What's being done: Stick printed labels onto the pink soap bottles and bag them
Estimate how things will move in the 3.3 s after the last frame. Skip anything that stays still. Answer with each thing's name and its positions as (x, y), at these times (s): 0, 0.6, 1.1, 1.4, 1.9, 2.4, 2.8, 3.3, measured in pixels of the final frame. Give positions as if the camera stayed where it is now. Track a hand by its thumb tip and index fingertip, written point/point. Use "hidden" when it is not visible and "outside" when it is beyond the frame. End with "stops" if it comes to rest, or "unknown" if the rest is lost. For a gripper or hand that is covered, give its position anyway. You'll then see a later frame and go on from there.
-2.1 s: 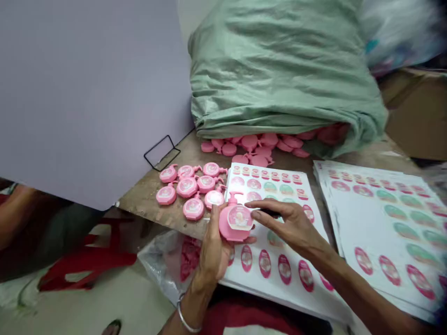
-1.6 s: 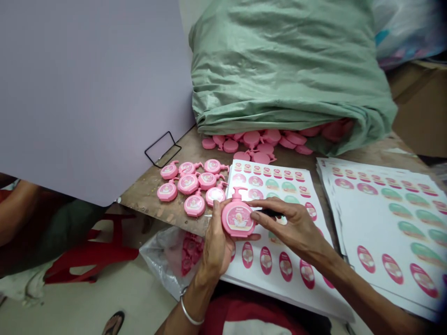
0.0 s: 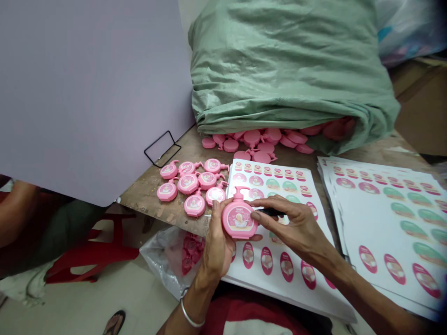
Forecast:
pink soap bottle: (238, 220) (237, 219) (184, 180) (183, 175) (189, 182) stops
pink soap bottle: hidden hidden hidden hidden (257, 230) (239, 204) (244, 200) (245, 200)
small black blade tool: (271, 212) (273, 193) (276, 201) (277, 206) (280, 214) (274, 191) stops
round pink printed label: (239, 219) (239, 219) (186, 179) (185, 174) (189, 180) stops
left hand: (217, 199)/(238, 197) (240, 214)/(230, 200) (184, 171)/(181, 171) (181, 164)/(177, 164) (265, 218)/(265, 209) (248, 197)/(244, 193) (253, 192)/(249, 190) (255, 192)/(249, 191)
right hand: (253, 213)/(248, 205) (250, 209)/(259, 181) (278, 148)/(281, 151) (274, 150)/(276, 153) (282, 214)/(272, 211) (273, 189)/(273, 193) (271, 191)/(272, 195) (268, 189)/(271, 192)

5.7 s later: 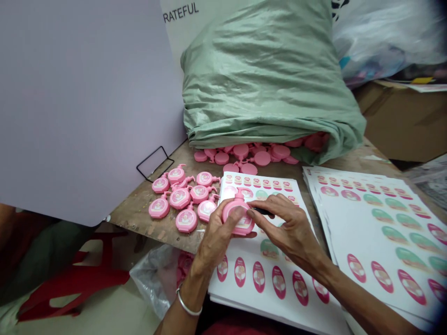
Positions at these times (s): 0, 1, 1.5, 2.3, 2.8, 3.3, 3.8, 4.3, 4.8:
pink soap bottle: (238, 217) (187, 196) (183, 195) (201, 189) stops
pink soap bottle: (249, 169) (249, 169) (245, 166) (220, 225) (220, 214) (223, 214) (222, 215) (222, 216) (228, 216)
small black blade tool: (263, 211) hidden hidden (245, 198) (247, 201) (247, 205) (245, 203) (248, 205) (260, 205)
round pink printed label: (240, 217) (187, 194) (193, 190) (201, 186) stops
left hand: (242, 207)/(243, 200) (189, 187)/(186, 190) (189, 181)/(186, 178) (226, 211)/(224, 209) (227, 205)/(223, 201) (227, 205)/(225, 201) (224, 206)/(223, 200) (223, 207)/(220, 200) (214, 196)/(226, 196)
right hand: (251, 211)/(247, 207) (248, 168)/(258, 167) (245, 160)/(253, 160) (244, 196)/(245, 198) (245, 199)/(246, 201) (245, 204)/(246, 207) (244, 202)/(246, 205) (237, 204)/(246, 206) (245, 203)/(240, 202)

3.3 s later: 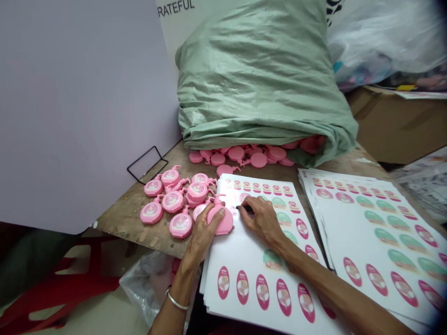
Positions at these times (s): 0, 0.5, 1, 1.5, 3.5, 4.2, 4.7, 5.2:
pink soap bottle: (220, 220) (219, 221) (219, 221) (226, 223) (234, 223) (215, 227) (175, 196) (176, 195)
pink soap bottle: (225, 170) (225, 170) (225, 170) (225, 170) (225, 170) (225, 170) (223, 170) (251, 201)
small black blade tool: (244, 208) (243, 206) (246, 208) (259, 211) (260, 215) (256, 181) (261, 185) (265, 190)
round pink printed label: (231, 208) (232, 209) (229, 211) (233, 220) (235, 222) (216, 225) (176, 194) (175, 192)
left hand: (224, 210)/(222, 204) (222, 211)/(220, 203) (220, 212)/(216, 203) (212, 201)/(223, 200) (241, 217)/(238, 204) (220, 220)/(220, 216) (173, 186)/(170, 188) (167, 193)/(172, 191)
right hand: (242, 207)/(243, 211) (241, 206)/(244, 208) (235, 208)/(243, 210) (244, 209)/(239, 207) (244, 215)/(241, 210) (240, 191)/(246, 177) (231, 169)/(231, 166) (262, 196)/(254, 188)

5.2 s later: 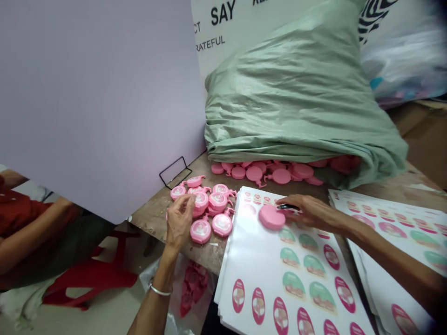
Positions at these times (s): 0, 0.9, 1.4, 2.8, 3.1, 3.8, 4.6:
pink soap bottle: (200, 201) (185, 206) hidden hidden hidden hidden hidden
pink soap bottle: (272, 217) (260, 213) (260, 213) (260, 213) (260, 213) (265, 214) (257, 218)
small black blade tool: (288, 207) (301, 221) (301, 221) (301, 221) (301, 221) (309, 213) (276, 224)
bunch of pink labelled soap bottles: (204, 209) (186, 216) (161, 270) hidden hidden hidden hidden
clear plastic bag: (183, 290) (183, 290) (183, 290) (179, 306) (179, 298) (179, 278) (179, 278)
round pink printed label: (200, 198) (184, 202) hidden hidden hidden hidden hidden
left hand: (193, 198)/(196, 197) (176, 193)/(186, 194) (138, 248)/(155, 246) (158, 273)/(165, 275) unknown
right hand: (284, 212)/(276, 203) (200, 246)/(202, 202) (192, 281)/(174, 261) (172, 278)/(161, 263) (187, 283)/(177, 272) (310, 217)/(304, 214) (258, 226)/(262, 220)

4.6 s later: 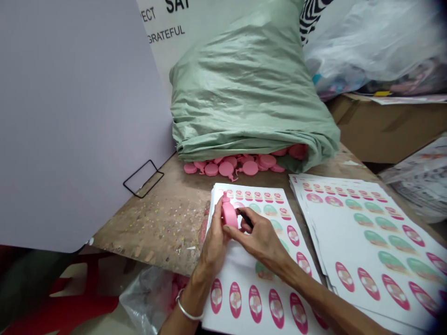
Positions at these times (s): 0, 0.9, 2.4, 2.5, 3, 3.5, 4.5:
small black blade tool: (245, 218) (251, 204) (253, 205) (257, 204) (258, 215) (255, 217) (254, 217)
round pink printed label: hidden (242, 204) (239, 206) (239, 204) (233, 218) (229, 219) (229, 219)
left hand: (225, 208)/(224, 196) (232, 202)/(231, 200) (231, 204)/(230, 201) (230, 203)/(230, 201) (215, 202)/(233, 203) (211, 204)/(229, 202) (209, 204)/(231, 201)
right hand: (228, 224)/(233, 216) (251, 203)/(251, 207) (246, 204)/(252, 206) (250, 201)/(256, 204) (246, 214)/(241, 210) stops

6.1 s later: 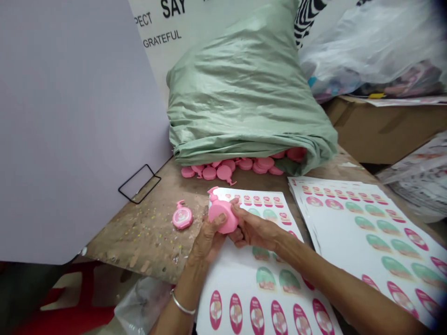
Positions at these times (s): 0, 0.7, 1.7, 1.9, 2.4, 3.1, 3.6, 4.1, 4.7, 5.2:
pink soap bottle: (222, 217) (210, 220) (211, 221) (211, 222) (200, 224) (197, 229) (197, 228) (196, 227) (180, 232) (172, 248)
small black blade tool: (236, 204) (233, 206) (233, 208) (233, 201) (229, 207) (221, 219) (221, 219) (220, 217) (207, 217) (211, 197)
round pink printed label: (220, 208) (220, 208) (218, 208) (217, 208) (212, 204) (188, 234) (188, 233) (187, 231) (170, 235) (169, 248)
left hand: (224, 210)/(230, 203) (213, 209)/(215, 207) (214, 213)/(214, 209) (214, 213)/(213, 209) (200, 211)/(206, 207) (181, 212)/(204, 211) (182, 211)/(205, 209) (180, 210)/(202, 207) (187, 221)/(191, 212) (166, 237)/(173, 233)
right hand: (233, 202)/(236, 228) (233, 205)/(234, 209) (228, 208)/(233, 209) (224, 204)/(232, 205) (224, 198)/(225, 200) (208, 222)/(205, 217) (209, 220)/(206, 216) (207, 218)/(205, 215) (197, 220)/(198, 215) (199, 203)/(207, 189)

